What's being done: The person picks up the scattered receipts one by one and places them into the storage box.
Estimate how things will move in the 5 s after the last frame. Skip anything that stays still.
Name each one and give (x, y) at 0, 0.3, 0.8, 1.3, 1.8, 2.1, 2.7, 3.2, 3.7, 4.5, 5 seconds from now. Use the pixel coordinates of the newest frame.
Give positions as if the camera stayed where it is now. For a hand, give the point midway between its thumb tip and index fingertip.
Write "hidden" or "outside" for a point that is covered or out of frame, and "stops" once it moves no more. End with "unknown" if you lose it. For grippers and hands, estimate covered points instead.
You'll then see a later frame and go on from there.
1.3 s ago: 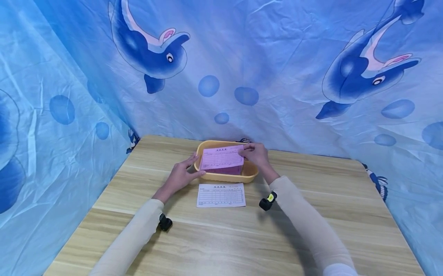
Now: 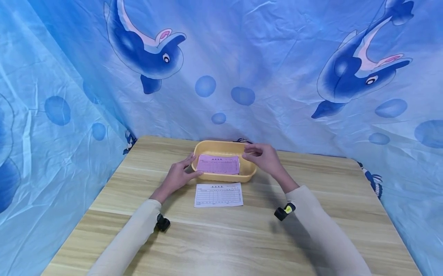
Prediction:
white receipt: (219, 195) (219, 195) (219, 195) (219, 195) (219, 195) (218, 195) (218, 199) (220, 201) (222, 200) (224, 193) (227, 182)
right hand: (240, 153) (241, 163) (240, 182) (240, 190) (236, 191) (234, 192) (235, 194) (234, 193) (237, 192) (242, 184) (244, 173)

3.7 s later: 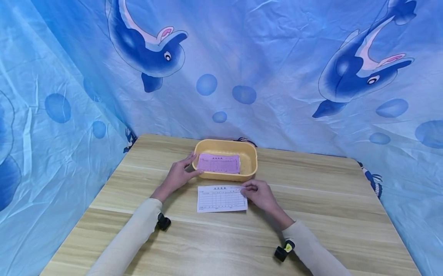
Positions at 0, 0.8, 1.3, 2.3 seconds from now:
white receipt: (222, 199) (225, 192) (228, 181) (223, 153)
right hand: (237, 191) (242, 183) (245, 172) (240, 149)

